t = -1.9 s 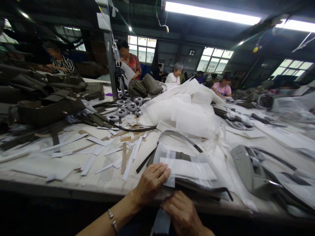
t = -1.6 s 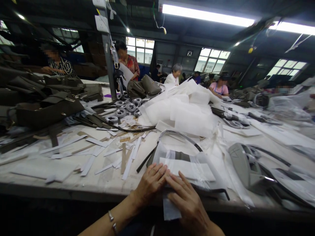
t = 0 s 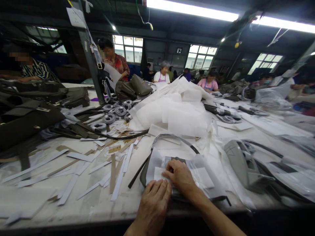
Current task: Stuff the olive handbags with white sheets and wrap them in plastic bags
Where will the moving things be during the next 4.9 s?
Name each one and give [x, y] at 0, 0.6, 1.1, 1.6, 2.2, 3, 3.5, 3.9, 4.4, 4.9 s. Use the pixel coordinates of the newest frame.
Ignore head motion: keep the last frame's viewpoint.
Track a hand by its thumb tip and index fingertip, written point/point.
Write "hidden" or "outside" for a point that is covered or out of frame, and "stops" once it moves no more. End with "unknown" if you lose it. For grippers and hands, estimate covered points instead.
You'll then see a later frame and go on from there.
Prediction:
olive handbag wrapped in white sheet: [176, 174] [164, 174] stops
right hand: [166, 171]/[167, 172] [274, 170]/[276, 175] [274, 171]/[274, 174] unknown

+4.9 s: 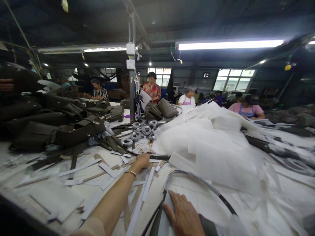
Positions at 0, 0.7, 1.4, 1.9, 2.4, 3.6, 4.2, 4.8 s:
olive handbag wrapped in white sheet: [193, 222] [193, 222] [193, 222] [193, 222] [183, 221] [182, 217] [182, 218] [177, 211]
small clear plastic wrap piece: [151, 164] [140, 160] [178, 183] [176, 176] [168, 183] [167, 178] [165, 180] hidden
left hand: [152, 160]/[150, 156] [148, 146]/[148, 142] [181, 199]/[184, 192] [163, 181]/[164, 181] [168, 187]/[171, 187] [164, 174]/[163, 178] [163, 181]/[167, 180] [161, 179]/[168, 168]
right hand: [165, 203]/[167, 194] [171, 182]/[173, 169] [175, 162]/[177, 168] [187, 179]/[186, 176] [171, 194]/[170, 199] [166, 175]/[167, 178] [164, 185]/[164, 187] [158, 188]/[161, 186]

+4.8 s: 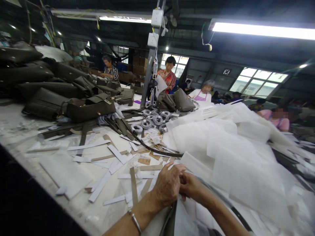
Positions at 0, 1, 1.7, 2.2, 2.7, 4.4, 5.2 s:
olive handbag wrapped in white sheet: [199, 224] [203, 227] [198, 214] [198, 208] [198, 204] outside outside
coiled strap in white wrapping: [137, 129] [137, 129] [137, 129] [137, 129] [137, 129] [193, 189] [193, 190]
small clear plastic wrap piece: hidden [173, 184] [170, 171] [170, 191] [170, 183] hidden hidden
left hand: [176, 178]/[186, 168] [175, 165]/[176, 161] [171, 167]/[167, 170] [171, 178]/[170, 178] [144, 130]/[142, 128] unknown
right hand: [171, 187]/[174, 184] [172, 182]/[171, 181] [176, 185]/[175, 184] [170, 186]/[175, 195] [171, 185]/[172, 191] [196, 182]/[191, 180] [216, 188]/[209, 185]

